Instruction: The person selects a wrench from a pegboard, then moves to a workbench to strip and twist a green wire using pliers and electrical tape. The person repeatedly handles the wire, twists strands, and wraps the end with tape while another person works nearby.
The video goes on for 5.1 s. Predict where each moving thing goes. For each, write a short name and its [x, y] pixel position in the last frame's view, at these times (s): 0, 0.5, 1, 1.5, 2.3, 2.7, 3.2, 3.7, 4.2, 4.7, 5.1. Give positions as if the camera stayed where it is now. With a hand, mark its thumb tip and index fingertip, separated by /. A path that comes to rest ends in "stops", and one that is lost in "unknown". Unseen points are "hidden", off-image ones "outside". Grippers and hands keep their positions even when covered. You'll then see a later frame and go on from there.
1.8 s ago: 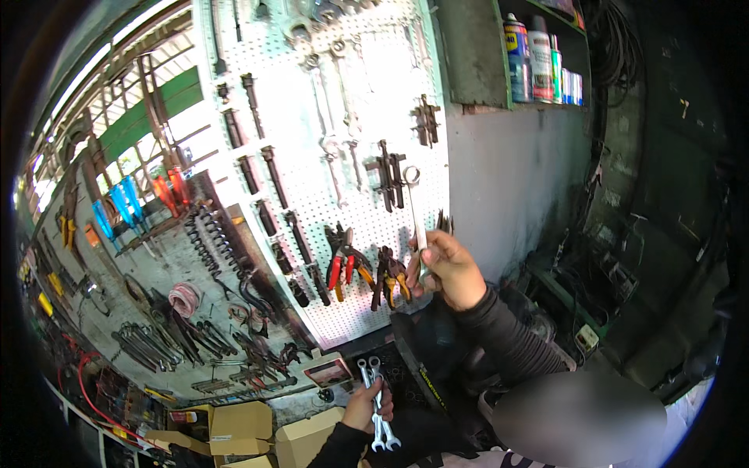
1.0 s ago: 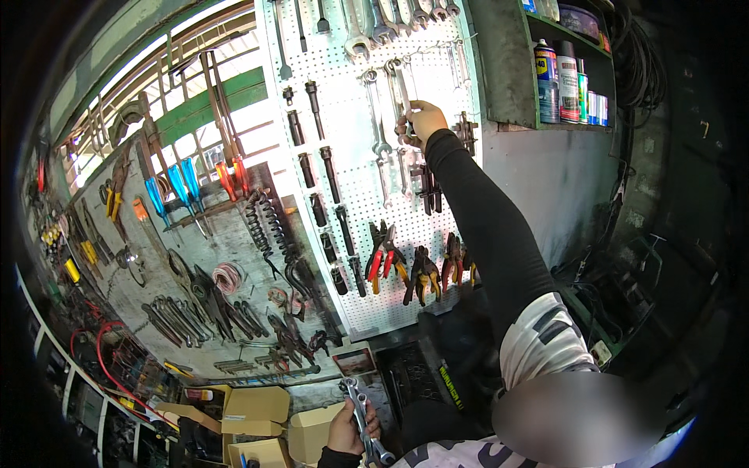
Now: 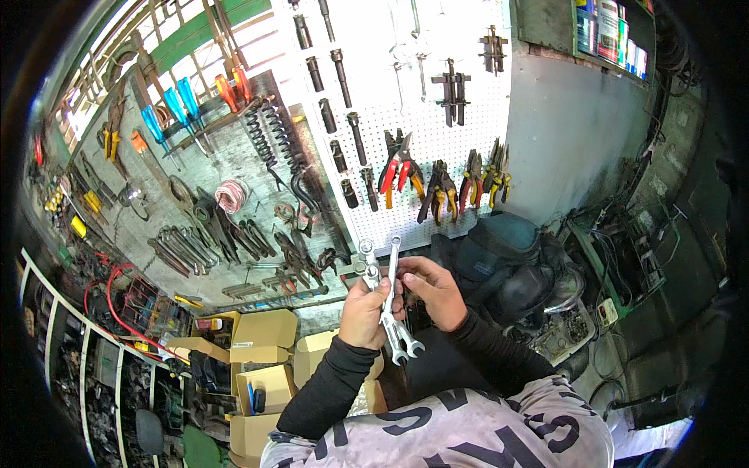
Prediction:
bunch of silver wrenches: [384, 307] [385, 327] [373, 348] [361, 326] [362, 285] [373, 281] [383, 287] [362, 309] [357, 316] stops
small silver combination wrench: [392, 275] [458, 192] outside outside hidden hidden outside stops
silver combination wrench: hidden hidden hidden hidden hidden hidden [488, 124] outside outside outside outside
left hand: [385, 280]/[388, 274] [376, 293]/[381, 295] [356, 337]/[366, 329] [355, 325]/[362, 318] [369, 276]/[367, 258] [377, 279]/[373, 261] [376, 271]/[376, 260] [358, 295]/[354, 286] [354, 303]/[354, 291] stops
right hand: [406, 273]/[395, 266] [455, 177]/[447, 177] outside outside [453, 123]/[444, 116] [391, 307]/[392, 291] [474, 127]/[472, 125] outside [487, 11]/[485, 1] [470, 1]/outside [457, 7]/[460, 12]

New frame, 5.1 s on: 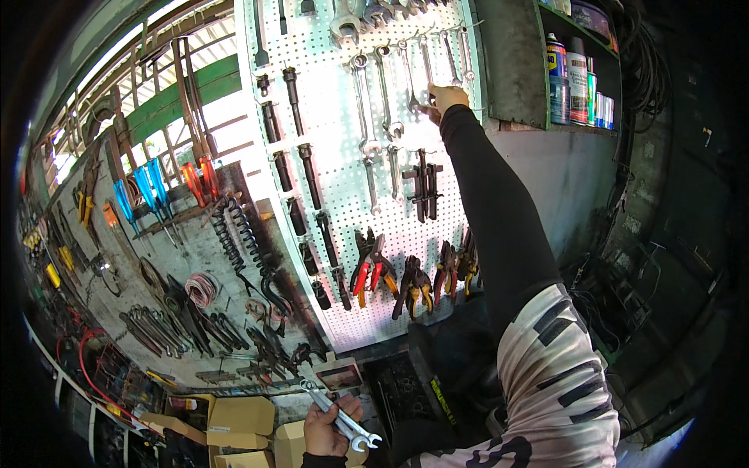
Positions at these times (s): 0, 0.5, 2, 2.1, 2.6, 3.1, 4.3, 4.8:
bunch of silver wrenches: [341, 417] [342, 356] hidden hidden hidden hidden hidden hidden
silver combination wrench: hidden hidden [416, 79] [417, 78] [400, 78] [400, 78] hidden hidden
silver combination wrench: hidden hidden [316, 379] [322, 374] [317, 362] [404, 184] hidden hidden
left hand: [334, 405]/[336, 395] [342, 353]/[337, 329] [307, 366]/[314, 349] [310, 361]/[320, 343] [324, 349]/[333, 332] [365, 375]/[369, 357] outside outside
right hand: [435, 85]/[438, 91] [373, 359]/[368, 352] [425, 98]/[426, 105] [427, 101]/[428, 106] [387, 282]/[381, 284] [400, 154]/[390, 166] [448, 151]/[443, 145] [443, 459]/[437, 455]

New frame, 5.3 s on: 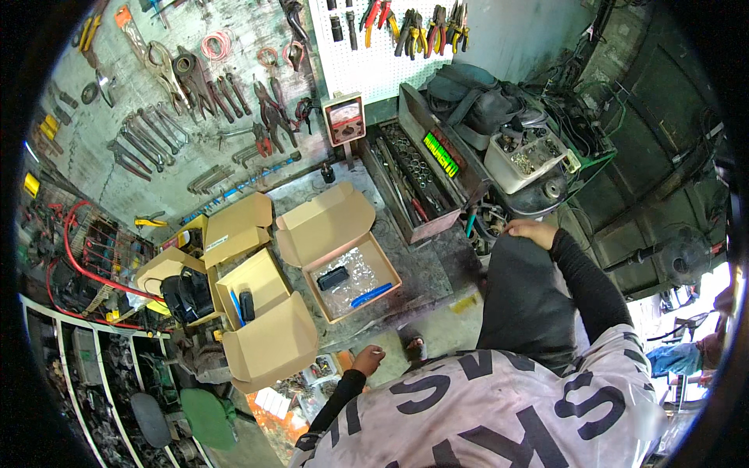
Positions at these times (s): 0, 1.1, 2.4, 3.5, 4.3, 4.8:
left hand: [384, 353]/[380, 351] [321, 238]/[309, 230] [472, 296]/[471, 290] [602, 302]/[599, 300] [587, 412]/[586, 411] outside
right hand: [508, 231]/[503, 231] [451, 311]/[453, 307] [465, 335]/[465, 335] [547, 391]/[536, 394] outside outside

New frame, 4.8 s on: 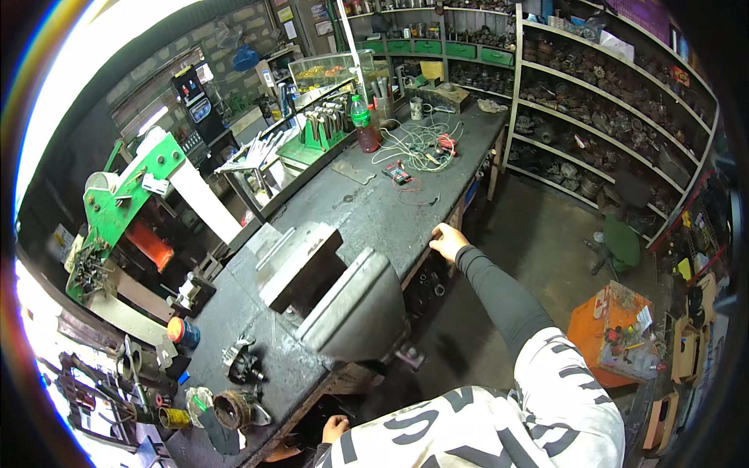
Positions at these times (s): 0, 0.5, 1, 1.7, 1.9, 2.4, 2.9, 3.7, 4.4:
small black multimeter with leads: [398, 175] [398, 175] [414, 192] [435, 172] [441, 172] [476, 176] [421, 122] [443, 142] [452, 142]
left hand: [345, 420]/[345, 418] [393, 419]/[392, 421] [439, 266]/[431, 254] [435, 176]/[434, 175] [442, 173]/[444, 173] [455, 173]/[456, 179] [419, 121]/[417, 122] [455, 144]/[432, 125] [442, 148]/[433, 139]
right hand: [430, 244]/[434, 235] [412, 193]/[418, 182] [411, 170]/[407, 176] [430, 165]/[422, 165] [420, 152]/[416, 156] [480, 124]/[471, 138] [433, 130]/[425, 128] [436, 149]/[430, 152] [440, 125]/[439, 124]

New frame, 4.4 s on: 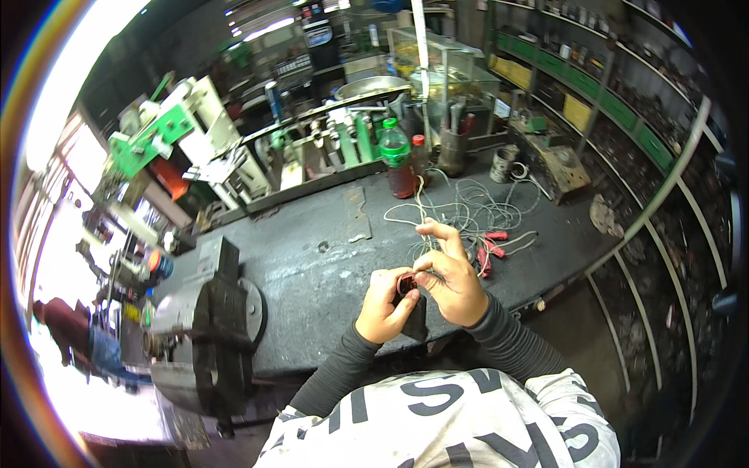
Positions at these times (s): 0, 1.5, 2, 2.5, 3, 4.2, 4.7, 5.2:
left hand: [415, 295]/[412, 274] [659, 349]/[655, 351] [653, 330]/[652, 331] [643, 349]/[639, 349] [629, 358]/[625, 358] [467, 333]/[458, 327] [472, 258]/[470, 239] [437, 276]/[439, 271]

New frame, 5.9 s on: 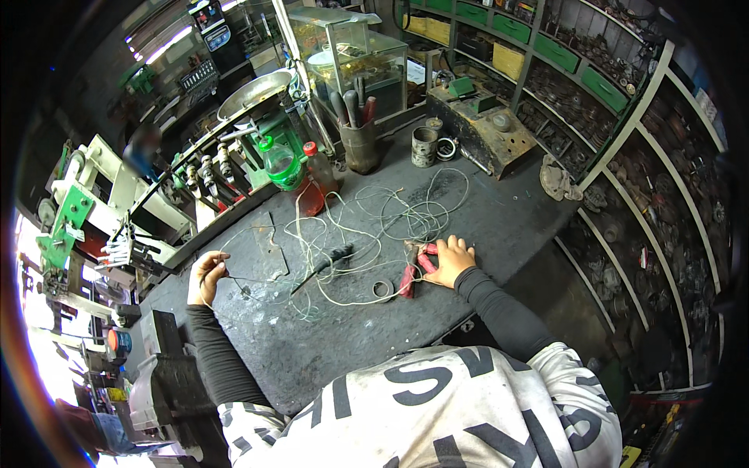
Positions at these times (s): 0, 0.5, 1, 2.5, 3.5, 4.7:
tangled green wire: [363, 234] [355, 231] [360, 240] [373, 249] [379, 257] [358, 255]
red-handled plier clamp: [425, 254] [461, 217] [436, 248] [495, 228] [491, 228] hidden
red and black plier clamp: [408, 275] [454, 249] [421, 257] [310, 311] outside [244, 358]
black and orange test probe: [324, 264] [327, 269] [327, 269] [327, 269] [327, 269] [343, 280]
left hand: [225, 265]/[226, 256] [400, 268]/[401, 241] [431, 276]/[421, 254] [316, 334]/[323, 292] outside [244, 365]/[229, 346]
right hand: [428, 278]/[441, 247] [479, 232]/[477, 202] [442, 276]/[457, 233] [489, 247]/[508, 225] [417, 276]/[416, 270] [367, 189]/[370, 193]

